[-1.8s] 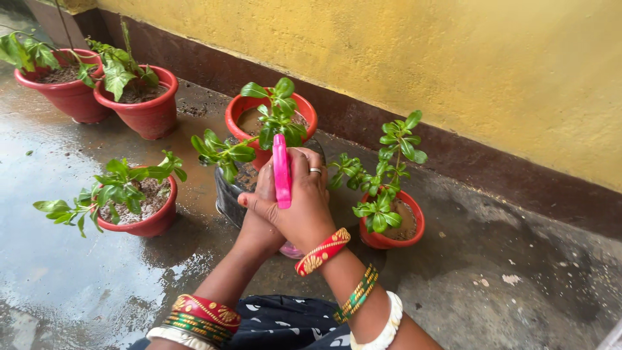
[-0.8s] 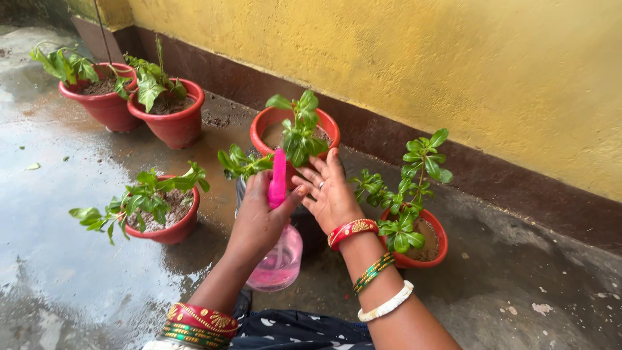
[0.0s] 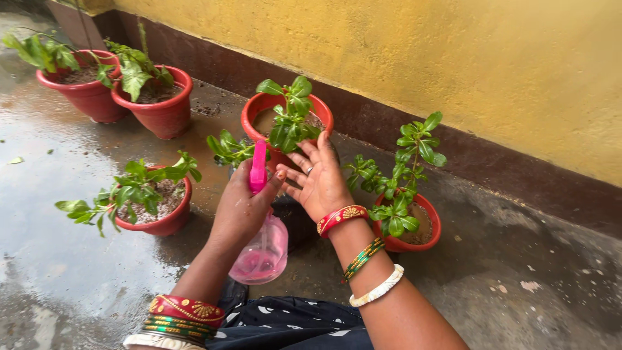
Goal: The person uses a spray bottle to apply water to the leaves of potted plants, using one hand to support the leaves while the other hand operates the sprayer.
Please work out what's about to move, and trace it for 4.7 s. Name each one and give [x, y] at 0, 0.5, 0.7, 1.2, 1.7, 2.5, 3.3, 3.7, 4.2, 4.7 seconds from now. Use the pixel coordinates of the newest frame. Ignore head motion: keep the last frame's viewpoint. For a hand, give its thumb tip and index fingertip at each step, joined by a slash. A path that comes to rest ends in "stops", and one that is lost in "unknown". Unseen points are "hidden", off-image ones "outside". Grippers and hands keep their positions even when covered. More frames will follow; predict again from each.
clear spray bottle with pink trigger head: [262, 231] [272, 232] [270, 222] [263, 204] [268, 202] [259, 217] [264, 230] [270, 225] stops
left hand: [282, 173]/[266, 166] [289, 170]/[279, 168] [284, 166]/[269, 152] [256, 147]/[249, 147] [286, 179]/[256, 126] [269, 190]/[258, 162] [277, 197]/[267, 165] [286, 198]/[279, 165] [286, 198]/[277, 169] [279, 194]/[267, 163]
right hand: [328, 134]/[297, 138] [332, 135]/[301, 136] [331, 129]/[305, 127] [277, 168]/[261, 178] [291, 176]/[276, 183] [330, 139]/[301, 141] [347, 129]/[320, 126] [339, 132]/[308, 131] [341, 132]/[318, 130] [339, 133]/[308, 132]

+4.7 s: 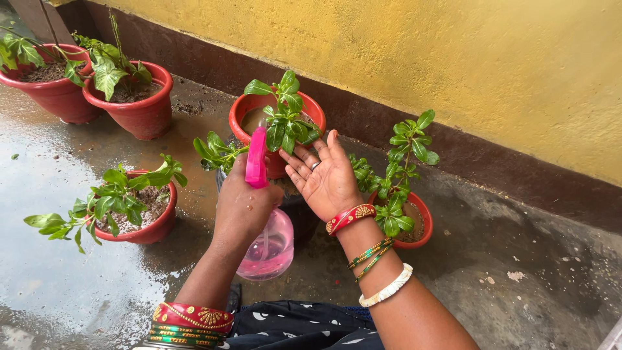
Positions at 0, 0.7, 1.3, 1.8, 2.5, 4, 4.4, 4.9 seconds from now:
clear spray bottle with pink trigger head: [266, 228] [268, 228] [268, 228] [266, 228] [262, 228] [274, 230] [270, 239] [282, 225]
left hand: [276, 196]/[262, 163] [276, 196]/[263, 165] [276, 194]/[260, 159] [276, 194]/[264, 154] [272, 193]/[258, 158] [286, 200]/[277, 160] [279, 202]/[271, 179] [289, 191]/[254, 160]
right hand: [337, 132]/[303, 130] [346, 129]/[308, 127] [343, 129]/[303, 128] [343, 129]/[302, 130] [342, 130]/[299, 129] [343, 129]/[297, 130] [330, 140]/[291, 143] [274, 244]/[269, 203]

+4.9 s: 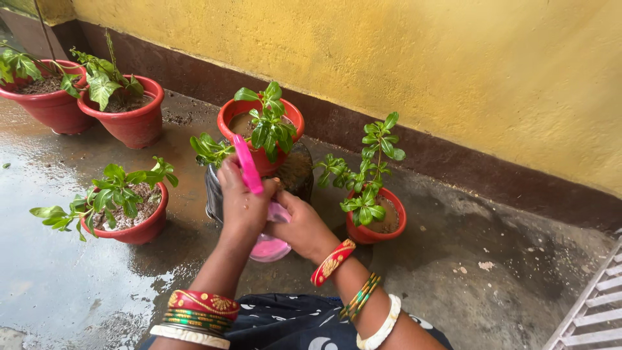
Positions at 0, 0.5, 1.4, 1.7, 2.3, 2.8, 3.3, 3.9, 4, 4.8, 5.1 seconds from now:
clear spray bottle with pink trigger head: [268, 212] [279, 197] [312, 197] [310, 203] [293, 216] [297, 215] [294, 221] stops
left hand: [274, 183]/[243, 156] [260, 179]/[250, 154] [286, 189]/[293, 195] [227, 181]/[232, 186] [210, 154]/[210, 153] [225, 152]/[210, 144] [227, 151]/[226, 143] [200, 139]/[221, 133] [202, 138]/[225, 133] [224, 144]/[222, 132] [217, 144]/[220, 145]
right hand: [261, 228]/[257, 193] [278, 192]/[278, 171] [300, 179]/[299, 138] [292, 185]/[286, 148] [274, 197]/[266, 159] [271, 190]/[269, 154] [262, 198]/[264, 164] [265, 196]/[265, 170] [264, 195]/[265, 164] [265, 195]/[263, 169] [265, 196]/[262, 178]

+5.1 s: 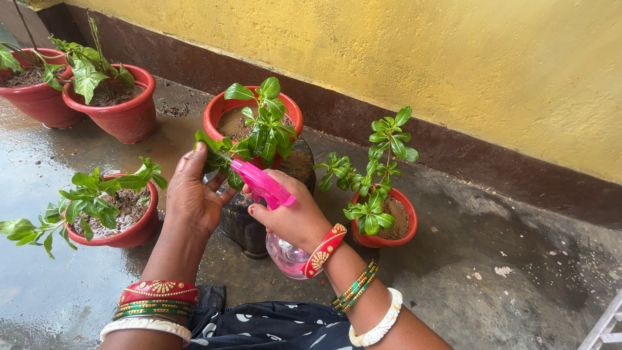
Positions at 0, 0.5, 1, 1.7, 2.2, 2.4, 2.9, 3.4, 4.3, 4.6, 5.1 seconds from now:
clear spray bottle with pink trigger head: [285, 241] [291, 237] [291, 236] [293, 238] [293, 240] [293, 238] [291, 237] [290, 240] [294, 230] stops
left hand: [198, 147]/[203, 148] [203, 168]/[197, 151] [206, 164]/[220, 164] [212, 159]/[215, 149] [188, 154]/[213, 151] [204, 158]/[213, 151] [201, 158]/[210, 150] [204, 158]/[201, 152] [248, 148]/[238, 127] [241, 146]/[237, 130] [227, 148]/[233, 130]
right hand: [251, 209]/[248, 187] [258, 202]/[257, 178] [252, 204]/[251, 171] [257, 207]/[256, 173] [257, 210]/[252, 185] [259, 209]/[255, 180] [257, 207]/[254, 179] [254, 209]/[249, 183] [273, 189]/[277, 160] [276, 190]/[279, 166] [272, 188]/[275, 158]

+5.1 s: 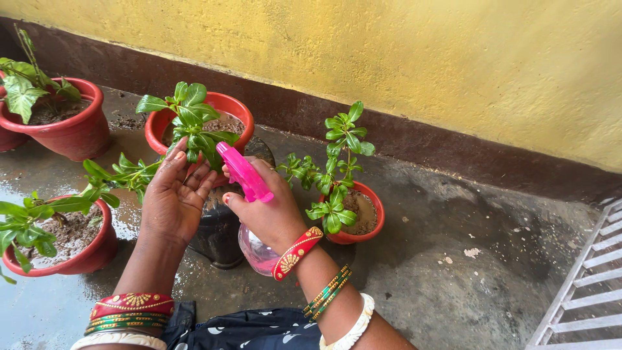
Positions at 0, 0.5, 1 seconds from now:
right hand: [226, 197]/[226, 165] [221, 199]/[221, 169] [217, 201]/[213, 178]

